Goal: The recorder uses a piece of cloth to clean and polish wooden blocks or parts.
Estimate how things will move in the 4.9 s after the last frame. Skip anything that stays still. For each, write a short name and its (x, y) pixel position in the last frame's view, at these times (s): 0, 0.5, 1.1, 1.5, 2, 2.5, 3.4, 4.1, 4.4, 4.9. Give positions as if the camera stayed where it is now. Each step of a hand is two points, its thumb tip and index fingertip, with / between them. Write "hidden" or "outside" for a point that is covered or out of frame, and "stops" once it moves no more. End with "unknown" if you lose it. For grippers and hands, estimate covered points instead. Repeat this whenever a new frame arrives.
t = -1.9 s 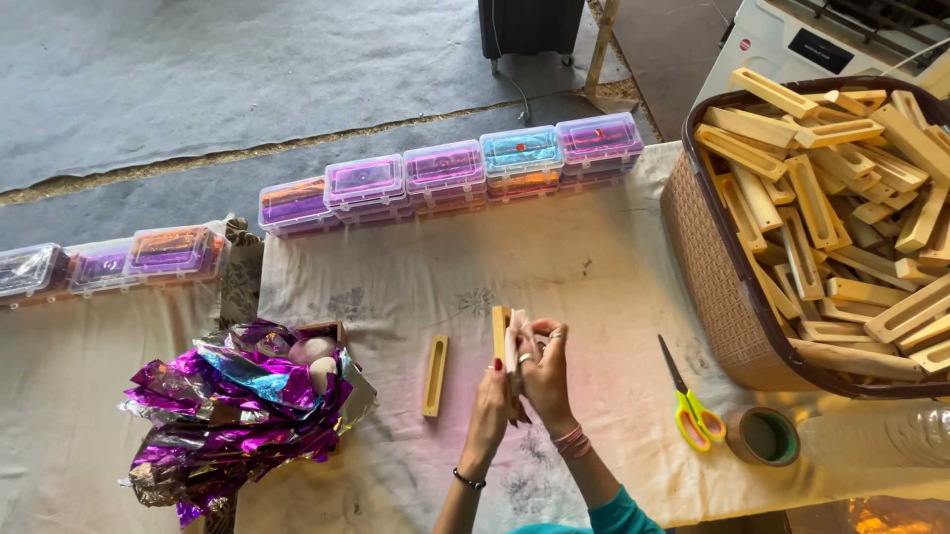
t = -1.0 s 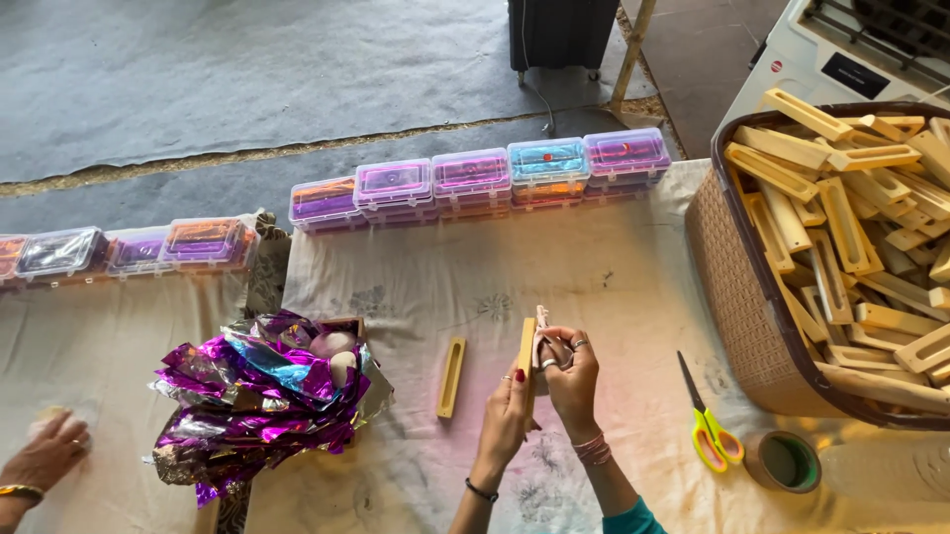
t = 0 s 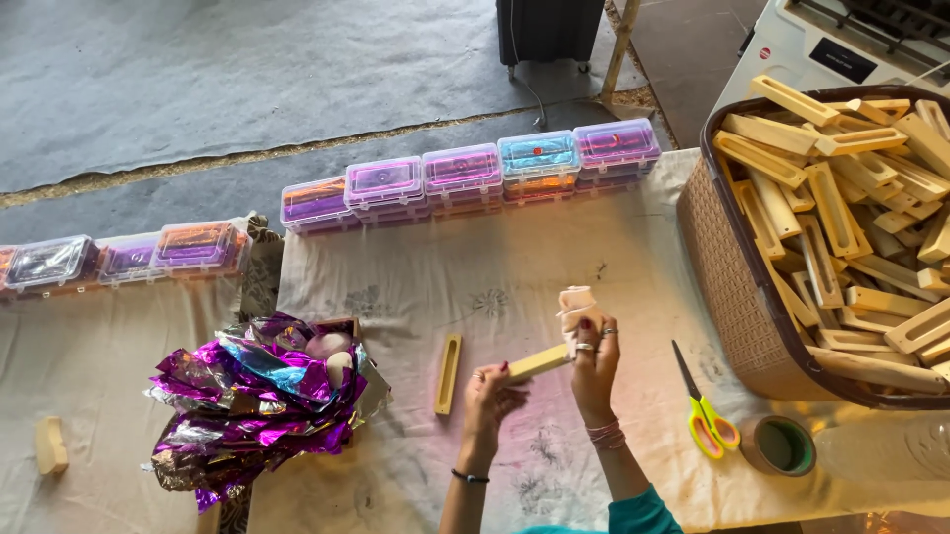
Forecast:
slotted wooden block: (533, 365) (509, 341) (536, 362) (554, 385) (519, 336) (549, 374) (521, 348) (521, 359) (517, 348) (519, 363)
pale pink cloth: (577, 314) (567, 325) (539, 319) (573, 329) (525, 320) (581, 319) (535, 332) (567, 322) (514, 330) (528, 325)
left hand: (496, 364)/(498, 367) (491, 372)/(511, 365) (541, 388)/(527, 349) (532, 396)/(551, 379) (493, 356)/(513, 348) (553, 410)/(526, 372) (511, 374)/(527, 367) (505, 374)/(525, 367) (523, 366)/(523, 346) (520, 380)/(521, 365)
right hand: (586, 322)/(582, 317) (587, 331)/(584, 304) (546, 329)/(530, 326) (588, 319)/(564, 321) (529, 337)/(522, 329) (588, 320)/(565, 309) (545, 346)/(542, 325) (583, 324)/(583, 317) (531, 343)/(530, 324) (525, 342)/(522, 336)

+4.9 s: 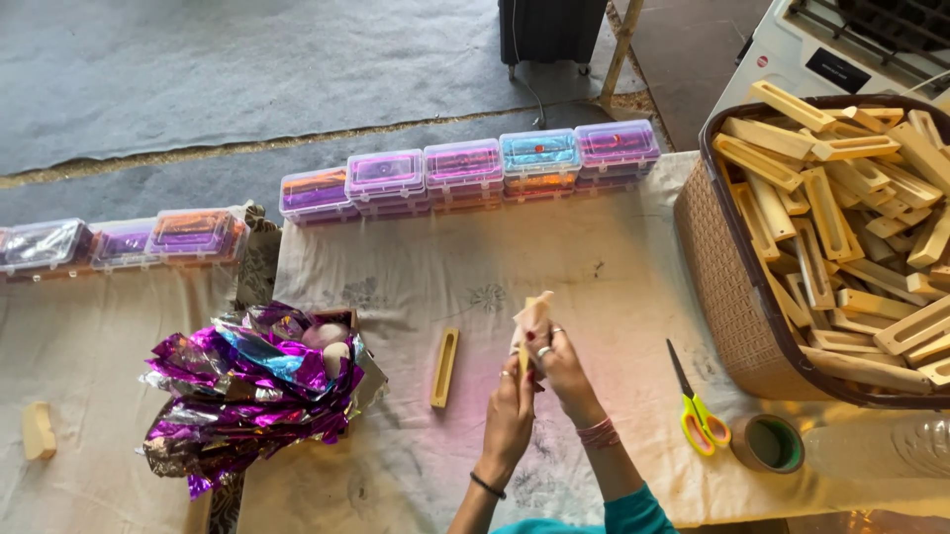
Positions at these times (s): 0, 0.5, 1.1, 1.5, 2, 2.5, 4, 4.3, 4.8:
slotted wooden block: (524, 356) (555, 368) (542, 350) (539, 332) (551, 345) (554, 364) (512, 335) (519, 329) (538, 351)
pale pink cloth: (533, 319) (577, 312) (564, 316) (536, 314) (580, 316) (577, 319) (528, 379) (502, 340) (528, 331)
left hand: (525, 372)/(526, 358) (546, 392)/(542, 377) (546, 385)/(506, 339) (529, 356)/(532, 335) (546, 377)/(527, 341) (552, 402)/(535, 369) (498, 347)/(515, 334) (501, 357)/(525, 367) (519, 373)/(538, 384)
right hand: (530, 335)/(526, 330) (601, 312)/(567, 311) (565, 319)/(547, 313) (553, 323)/(530, 323) (581, 320)/(565, 311) (586, 319)/(563, 316) (529, 375)/(525, 370) (515, 357)/(501, 330) (533, 351)/(518, 324)

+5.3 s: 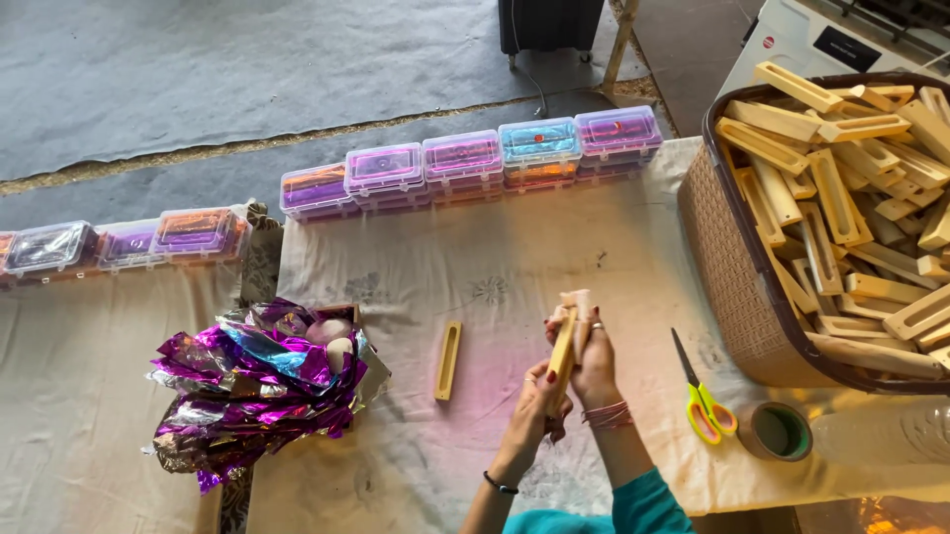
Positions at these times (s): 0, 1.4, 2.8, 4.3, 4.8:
slotted wooden block: (561, 362) (519, 328) (522, 354) (595, 356) (595, 356)
slotted wooden block: (447, 360) (447, 360) (447, 360) (499, 360) (507, 363)
pale pink cloth: (574, 317) (535, 327) (553, 318) stops
left hand: (550, 378)/(557, 363) (534, 364)/(519, 331) (510, 368)/(530, 399) (502, 372)/(486, 359) (503, 371)/(491, 356)
right hand: (596, 306)/(565, 307) (530, 336)/(525, 330) (549, 320)/(537, 323) (576, 329)/(565, 313) (559, 330)/(559, 315)

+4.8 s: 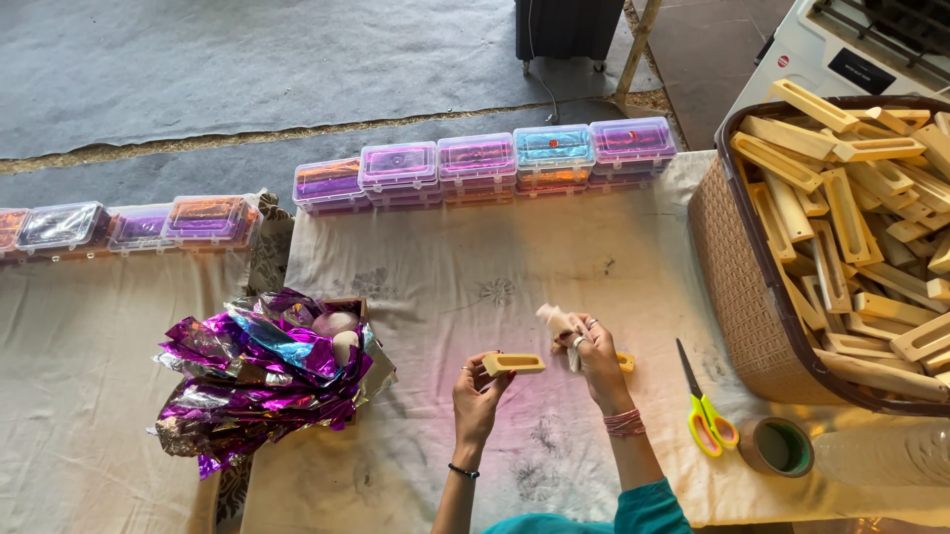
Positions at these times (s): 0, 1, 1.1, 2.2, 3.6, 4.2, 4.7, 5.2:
slotted wooden block: (514, 363) (523, 354) (515, 362) (528, 349) (522, 385) (529, 371) (551, 383) (538, 329)
pale pink cloth: (560, 328) (504, 371) (520, 363) (489, 361) (549, 330) (530, 329) (559, 324) (534, 326)
left hand: (508, 371)/(496, 356) (518, 376)/(504, 361) (510, 377)/(493, 362) (482, 376)/(491, 364) (514, 376)/(522, 359) (527, 378)/(513, 360) (538, 389)/(559, 402) (536, 362)/(508, 339)
right hand: (565, 332)/(565, 318) (525, 368)/(513, 364) (535, 361)/(521, 355) (492, 373)/(491, 364) (567, 328)/(558, 314) (549, 324)/(542, 315) (572, 317)/(556, 315) (562, 325)/(540, 329)

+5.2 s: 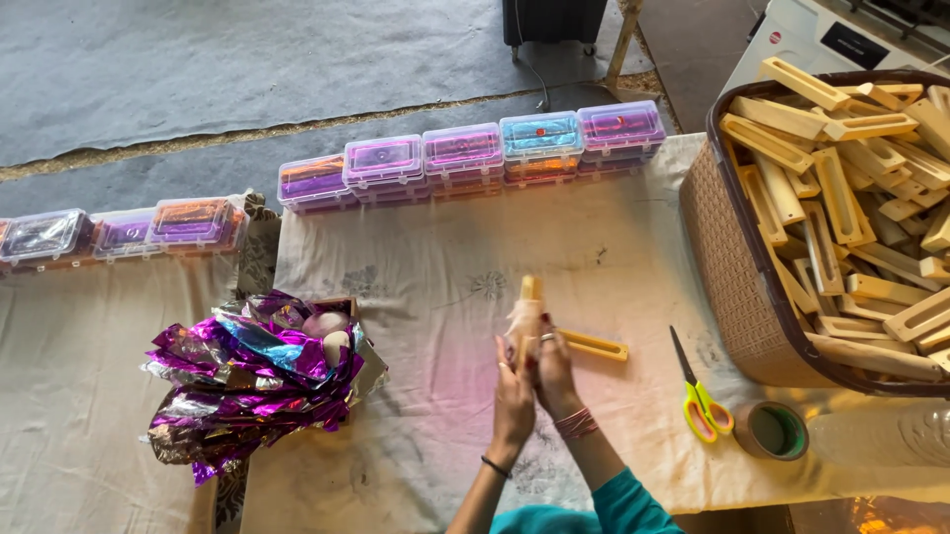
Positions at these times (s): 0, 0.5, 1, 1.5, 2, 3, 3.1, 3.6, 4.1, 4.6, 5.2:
slotted wooden block: (527, 326) (549, 362) (496, 320) (505, 337) (522, 373) (492, 343) (499, 349) (479, 348) (539, 377) (535, 373) (495, 314)
pale pink cloth: (524, 323) (554, 318) (490, 327) (498, 304) (535, 319) (505, 360) (509, 349) (509, 357) (542, 329) (555, 336) (496, 360)
left hand: (526, 360)/(498, 337) (543, 403)/(547, 396) (487, 346)/(502, 346) (493, 348)/(517, 359) (500, 376)/(519, 391) (479, 351)/(512, 366) (488, 362)/(518, 380) (467, 359)/(496, 364) (554, 403)/(527, 370) (537, 396)/(536, 400) (475, 347)/(487, 334)
right hand: (551, 321)/(530, 325) (567, 312)/(551, 316) (507, 334)/(506, 313) (515, 338)/(517, 298) (559, 314)/(560, 304) (512, 367)/(503, 348) (514, 354)/(512, 335) (510, 357)/(513, 353) (545, 325)/(536, 315) (569, 309)/(545, 313) (497, 346)/(484, 335)

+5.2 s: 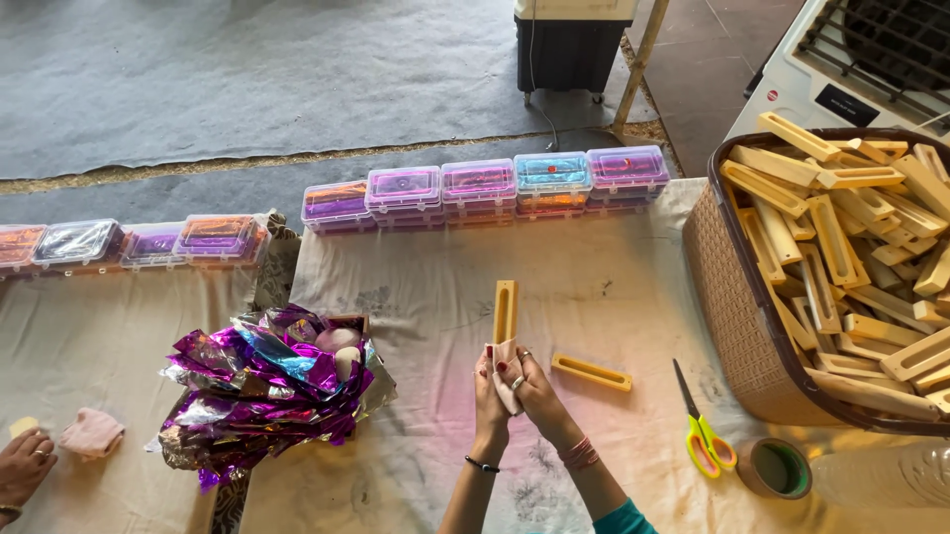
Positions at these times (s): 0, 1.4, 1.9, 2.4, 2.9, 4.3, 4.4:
slotted wooden block: (505, 329) (524, 372) (506, 379) (506, 360) (516, 364) (488, 350) (495, 341)
pale pink cloth: (505, 374) (538, 356) (558, 343) (521, 364) (540, 362) (532, 363) (521, 355)
left hand: (484, 360)/(496, 349) (526, 398)/(511, 365) (507, 407)/(507, 384) (504, 382)/(512, 368) (507, 386)/(508, 355) (480, 364)/(479, 339) (494, 368)/(493, 340)
right hand: (506, 360)/(493, 349) (544, 335)/(535, 331) (566, 341)/(580, 314) (530, 373)/(526, 352) (538, 361)/(538, 339) (550, 365)/(537, 343) (531, 351)/(523, 329)

